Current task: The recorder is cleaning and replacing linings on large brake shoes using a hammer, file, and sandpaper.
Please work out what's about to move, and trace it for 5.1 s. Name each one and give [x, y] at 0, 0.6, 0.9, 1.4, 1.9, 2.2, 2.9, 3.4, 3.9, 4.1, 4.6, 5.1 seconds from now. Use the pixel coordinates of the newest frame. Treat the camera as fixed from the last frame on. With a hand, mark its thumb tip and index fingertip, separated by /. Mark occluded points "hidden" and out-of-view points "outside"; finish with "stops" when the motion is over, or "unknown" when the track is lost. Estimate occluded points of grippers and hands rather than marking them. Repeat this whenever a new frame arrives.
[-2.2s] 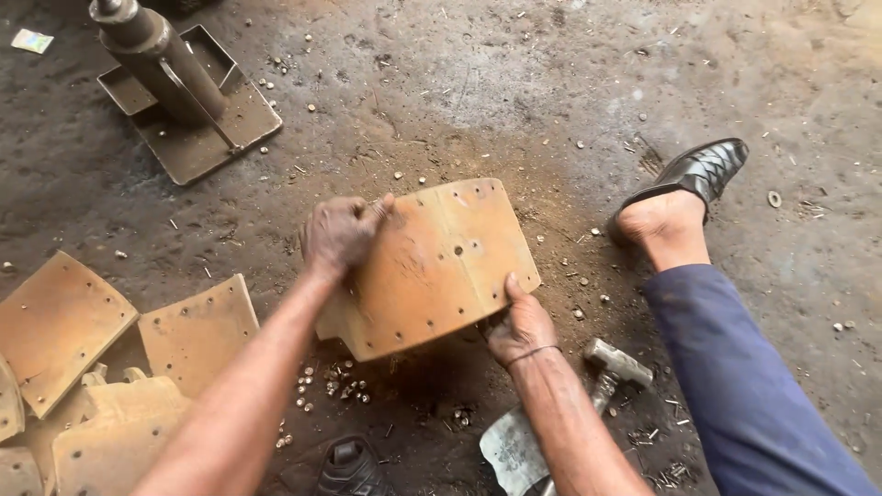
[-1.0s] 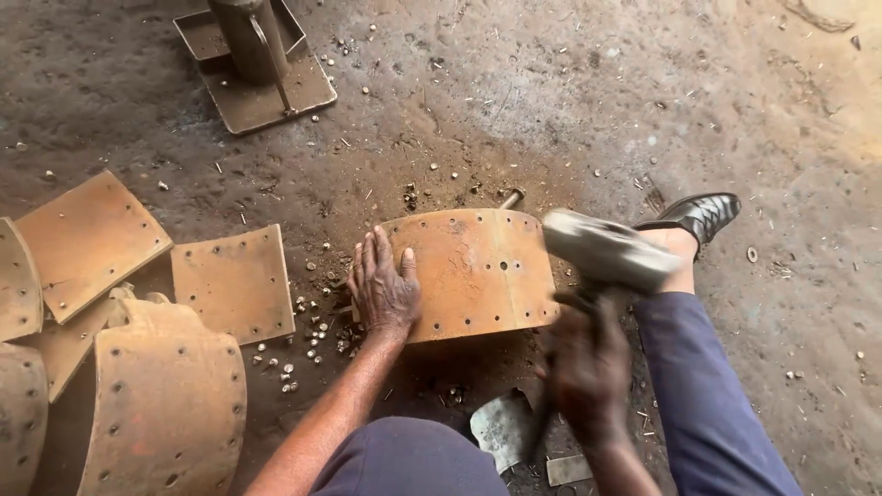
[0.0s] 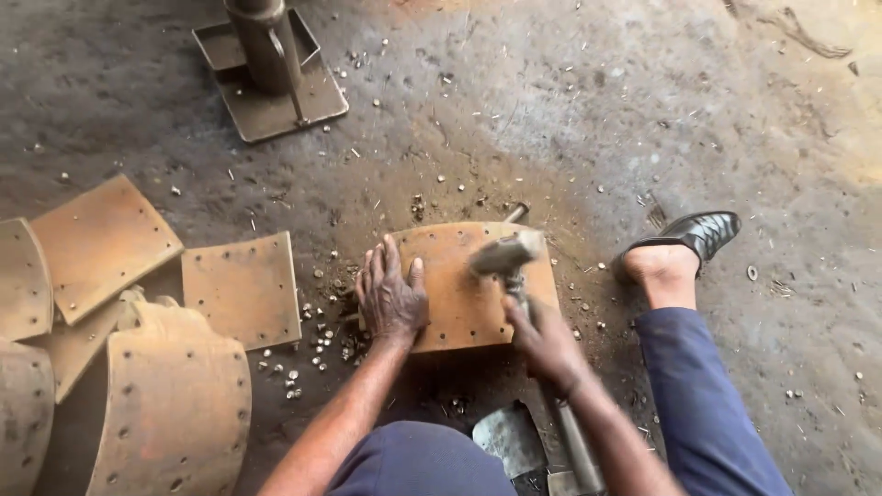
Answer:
steel hammer with metal handle: [515, 285] [517, 269] [514, 258] [517, 319] [559, 313] [528, 316] [503, 271] [500, 298] [589, 310] [591, 294] [533, 272] [561, 264]
right hand: [527, 287]/[518, 305] [516, 276]/[518, 296] [516, 261]/[515, 291] [519, 328]/[522, 345] [532, 325]/[528, 349] [513, 326]/[515, 352] [500, 288]/[508, 313] [507, 305]/[515, 306] [557, 329]/[573, 330] [571, 312]/[572, 324] [532, 286]/[537, 299] [553, 271]/[557, 283]

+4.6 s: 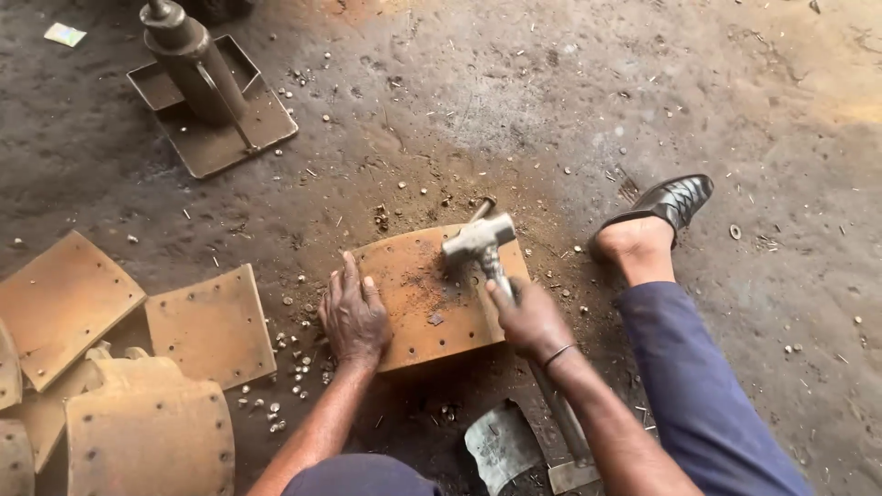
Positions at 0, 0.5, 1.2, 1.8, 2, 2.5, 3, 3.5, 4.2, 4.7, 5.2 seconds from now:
steel hammer with metal handle: [493, 270] [520, 258] [502, 262] [519, 298] [501, 308] [531, 299] [510, 318] [417, 298] [458, 316] [458, 326] [423, 332]
left hand: [365, 278]/[339, 253] [363, 279]/[336, 252] [367, 277]/[341, 250] [363, 277]/[337, 250] [365, 275]/[337, 248] [366, 275]/[337, 248] [365, 276]/[342, 249] [342, 331]/[322, 315] [356, 330]/[333, 312] [352, 330]/[329, 312] [359, 332]/[341, 307]
right hand: [495, 284]/[503, 295] [514, 265]/[521, 277] [503, 277]/[511, 262] [514, 328]/[528, 306] [508, 335]/[516, 310] [513, 330]/[526, 302] [501, 358]/[516, 323] [436, 315]/[437, 273] [477, 347]/[484, 306] [458, 374]/[464, 328] [447, 359]/[444, 313]

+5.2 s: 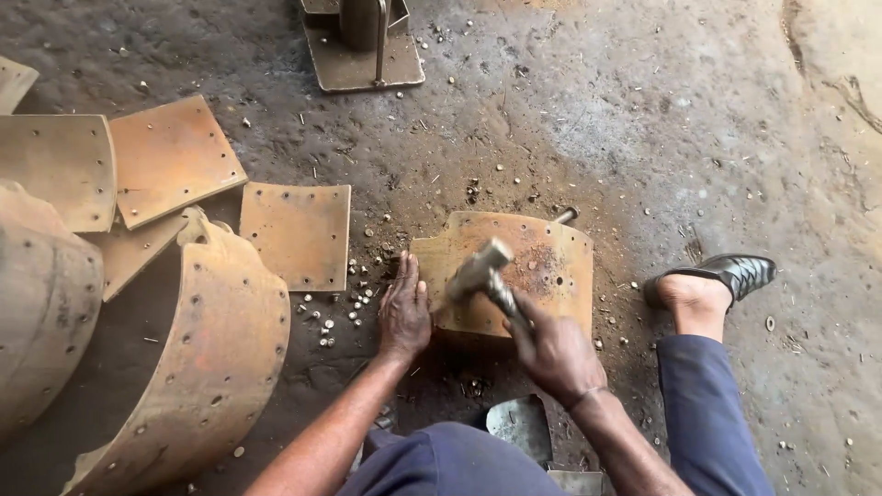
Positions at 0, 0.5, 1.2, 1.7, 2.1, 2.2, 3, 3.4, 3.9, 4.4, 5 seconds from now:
steel hammer with metal handle: [499, 295] [520, 269] [527, 301] [500, 278] [508, 261] [518, 259] [500, 304] [500, 295] [515, 230] [502, 243] [469, 249]
right hand: [515, 324]/[522, 284] [510, 316]/[523, 274] [516, 334]/[528, 292] [506, 305]/[517, 268] [511, 293]/[522, 259] [508, 297]/[518, 262] [514, 335]/[523, 301] [506, 320]/[516, 285] [510, 269]/[519, 241] [505, 270]/[515, 246] [484, 262]/[484, 238]

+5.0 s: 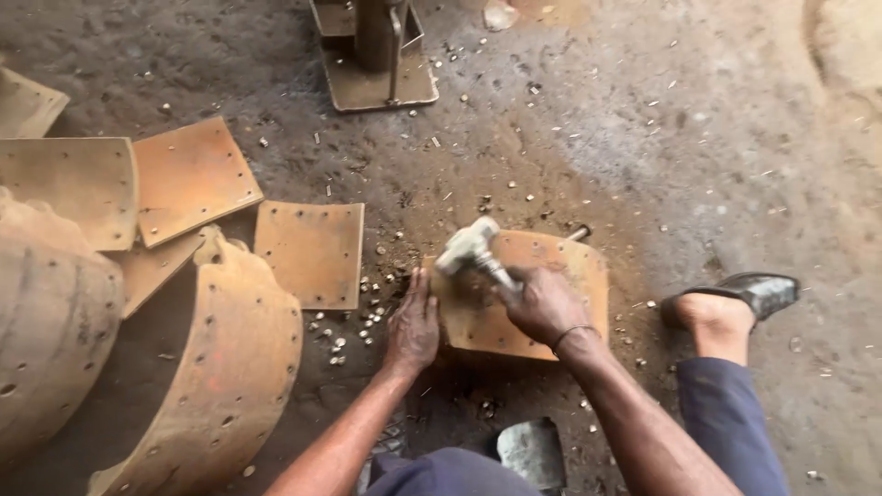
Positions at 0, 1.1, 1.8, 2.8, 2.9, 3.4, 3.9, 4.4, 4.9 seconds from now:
steel hammer with metal handle: [491, 267] [784, 300] [751, 329] [745, 346] [682, 325] [682, 322] [675, 342] [703, 339] [687, 388]
left hand: [433, 299]/[422, 265] [500, 262]/[486, 231] [502, 259]/[489, 227] [506, 261]/[494, 228] [503, 262]/[493, 228] [501, 259]/[493, 228] [501, 259]/[494, 226] [500, 257]/[492, 226] [497, 245]/[489, 214]
right hand: [506, 282]/[505, 258] [630, 350]/[631, 343] [596, 379]/[604, 376] [613, 375]/[615, 367] [612, 385]/[607, 383] [606, 390]/[603, 388] [600, 389]/[592, 376] [605, 401]/[602, 395] [598, 430]/[600, 438]

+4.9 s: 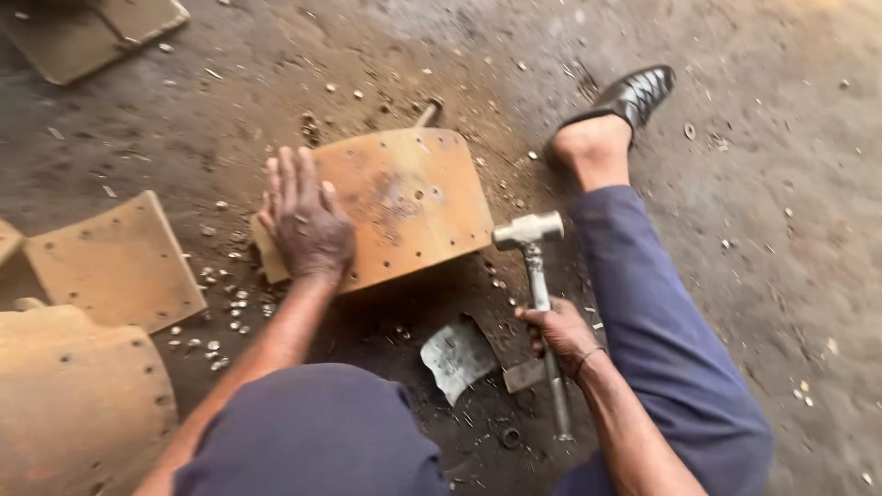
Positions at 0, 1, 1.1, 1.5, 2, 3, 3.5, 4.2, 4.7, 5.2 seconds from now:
steel hammer with metal handle: [535, 265] [556, 284] stops
flat metal file piece: [525, 375] [540, 379] [541, 379] [546, 381] [525, 278] [433, 290] [412, 279] [367, 190] [387, 229] [480, 268]
left hand: [322, 184]/[298, 152] [331, 188]/[306, 154] [331, 187]/[306, 155] [334, 191]/[308, 156] [327, 192]/[301, 158] [326, 194]/[300, 160] [334, 197]/[307, 161] [336, 195]/[311, 161] [339, 188]/[313, 154] [333, 194]/[308, 157]
right hand: [520, 309]/[527, 314] [545, 329]/[544, 326] [539, 346]/[540, 338] [550, 362]/[558, 344] [517, 280]/[523, 270] [438, 310]/[445, 269] [405, 279]/[409, 246] [385, 210]/[388, 194] [397, 239]/[410, 225] [466, 285]/[476, 252]

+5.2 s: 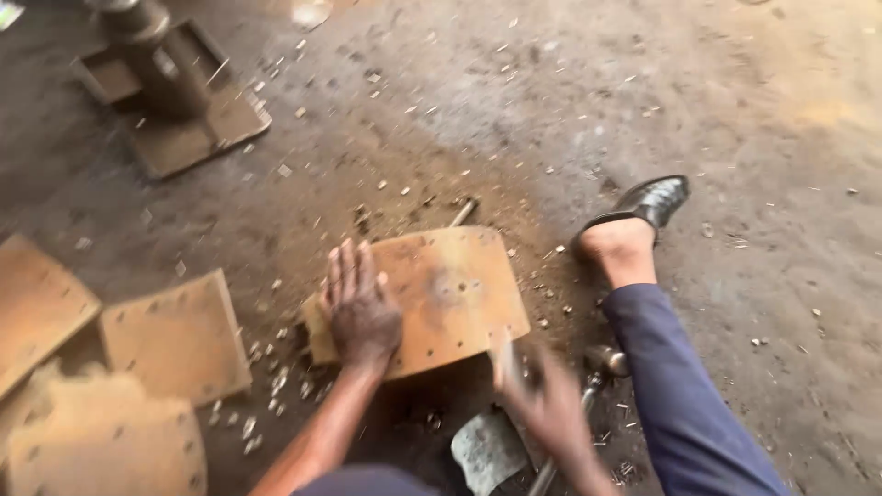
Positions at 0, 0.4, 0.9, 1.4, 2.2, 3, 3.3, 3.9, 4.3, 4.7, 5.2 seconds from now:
rusty curved brake shoe: [420, 299] [405, 285] [428, 305] [415, 304] [415, 303] [415, 306] [418, 304] [410, 307] [413, 301] [411, 308] [410, 310]
steel hammer with metal handle: [594, 382] [578, 378] [571, 388] [406, 349] [437, 356] [401, 389] [433, 397] [399, 370] [441, 363] [398, 372] [344, 386]
flat metal file piece: [504, 361] [501, 410] [497, 452] stops
left hand: [375, 278]/[357, 245] [344, 272]/[332, 248] [348, 273]/[334, 243] [344, 275]/[328, 243] stops
right hand: [489, 375]/[498, 343] [532, 390]/[571, 401] [557, 413]/[542, 401] [435, 354]/[436, 357] [456, 346]/[462, 343] [451, 373]/[460, 366] [464, 373]/[469, 352] [435, 372]/[442, 376] [460, 361]/[470, 358] [434, 366]/[445, 370] [408, 367]/[424, 363]

